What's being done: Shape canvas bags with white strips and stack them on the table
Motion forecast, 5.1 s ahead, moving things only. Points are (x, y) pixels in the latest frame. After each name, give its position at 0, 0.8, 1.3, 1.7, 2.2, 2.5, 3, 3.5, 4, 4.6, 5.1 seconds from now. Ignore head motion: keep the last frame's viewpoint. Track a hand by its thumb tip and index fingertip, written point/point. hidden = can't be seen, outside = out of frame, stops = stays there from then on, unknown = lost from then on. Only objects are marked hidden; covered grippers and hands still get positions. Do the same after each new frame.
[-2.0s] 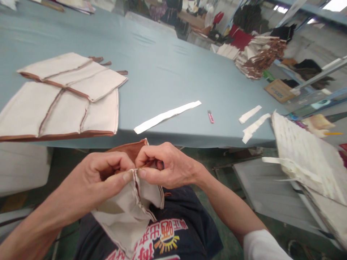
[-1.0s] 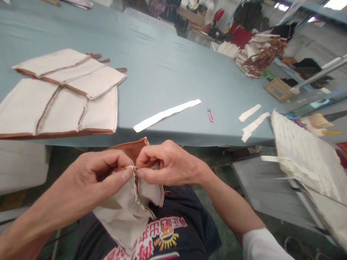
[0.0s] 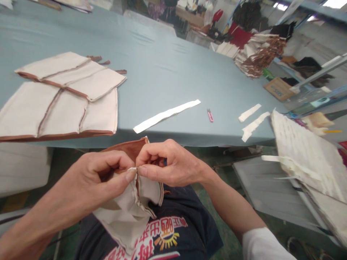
cream canvas bag with brown lining: (129, 204) (129, 207) (127, 207) (127, 209) (126, 207) (127, 206) (126, 206) (123, 200) (126, 195) stops
left hand: (132, 173)/(121, 186) (130, 177)/(133, 188) (130, 175)/(130, 186) (130, 181)/(132, 184) (129, 182)/(125, 189) (129, 182)/(126, 190) (132, 179)/(122, 191) (126, 174)/(123, 180) (132, 166)/(126, 174) (130, 168)/(125, 178) (133, 173)/(125, 180)
right hand: (136, 173)/(144, 174) (137, 168)/(141, 176) (132, 172)/(134, 177) (139, 175)/(141, 180) (137, 177)/(140, 180) (135, 177)/(140, 180) (137, 177)/(140, 181) (134, 167)/(141, 166) (136, 169)/(144, 169) stops

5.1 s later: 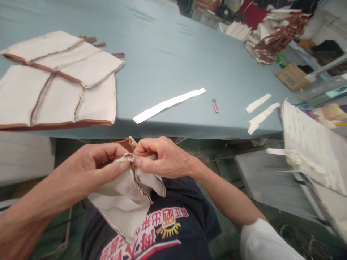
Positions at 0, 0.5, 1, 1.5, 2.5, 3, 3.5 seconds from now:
left hand: (133, 165)/(124, 172) (135, 163)/(130, 171) (131, 161)/(124, 173) (132, 168)/(123, 177) (135, 165)/(126, 172) (131, 165)/(127, 177) (137, 172)/(133, 178)

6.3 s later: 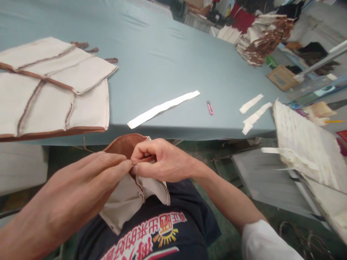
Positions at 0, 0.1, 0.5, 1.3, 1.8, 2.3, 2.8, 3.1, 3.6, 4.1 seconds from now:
cream canvas bag with brown lining: (130, 189) (131, 189) (133, 190) (130, 192) (129, 191) (122, 195) (118, 197) (124, 193) (121, 201) (130, 185)
right hand: (133, 172)/(137, 172) (130, 176)/(138, 171) (135, 162)/(135, 171) (134, 175)/(141, 177) (139, 178)/(143, 177) (141, 179)/(146, 180) (127, 189)/(143, 182) (134, 176)/(139, 182) (127, 184)/(143, 179) (145, 184)/(159, 171)

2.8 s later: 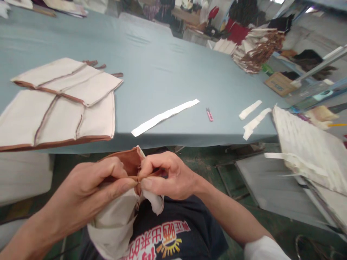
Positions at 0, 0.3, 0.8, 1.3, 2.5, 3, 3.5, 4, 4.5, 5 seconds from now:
cream canvas bag with brown lining: (124, 202) (129, 198) (126, 206) (135, 191) (151, 189) (151, 191) (149, 192) (148, 191) (145, 191) (144, 190)
left hand: (132, 176)/(125, 192) (136, 177)/(122, 193) (134, 180)/(111, 199) unknown
right hand: (133, 194)/(147, 188) (138, 181)/(143, 187) (132, 189)/(146, 185) (149, 190)/(162, 177) (142, 189)/(160, 173) (140, 187)/(153, 177) (145, 180)/(154, 176) (149, 173)/(151, 178) (148, 174)/(150, 176) (145, 178)/(150, 177)

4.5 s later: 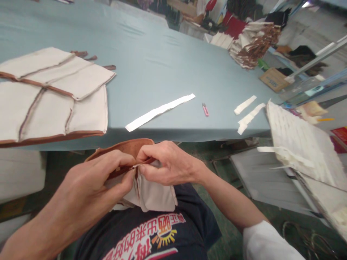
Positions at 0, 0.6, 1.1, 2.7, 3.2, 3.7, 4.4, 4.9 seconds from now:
cream canvas bag with brown lining: (138, 185) (137, 185) (137, 189) (138, 187) (135, 189) (138, 183) (142, 185) (155, 189)
left hand: (127, 168)/(134, 174) (121, 174)/(134, 176) (123, 181)/(133, 183) unknown
right hand: (142, 169)/(144, 170) (138, 172)/(143, 172) (135, 186)/(141, 179) (135, 180)/(140, 177) (137, 184)/(139, 182) (141, 176)/(140, 184) (152, 174)/(165, 166) (144, 188)/(158, 180)

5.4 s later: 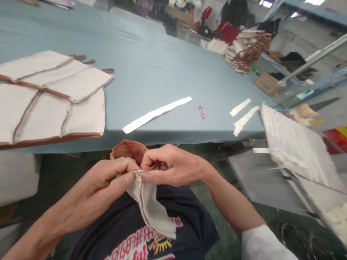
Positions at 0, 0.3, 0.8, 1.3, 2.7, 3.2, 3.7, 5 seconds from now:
cream canvas bag with brown lining: (145, 194) (144, 192) (144, 191) (142, 193) (126, 169) (128, 174) (133, 178) (132, 159)
left hand: (137, 171)/(132, 191) (138, 167)/(132, 187) (141, 173)/(136, 186) (141, 179)/(136, 195) unknown
right hand: (135, 189)/(151, 177) (136, 180)/(152, 174) (143, 176)/(153, 173) (141, 180)/(151, 176) (130, 167)/(133, 162) (136, 172)/(134, 166) (139, 172)/(139, 167) (136, 126)/(135, 132)

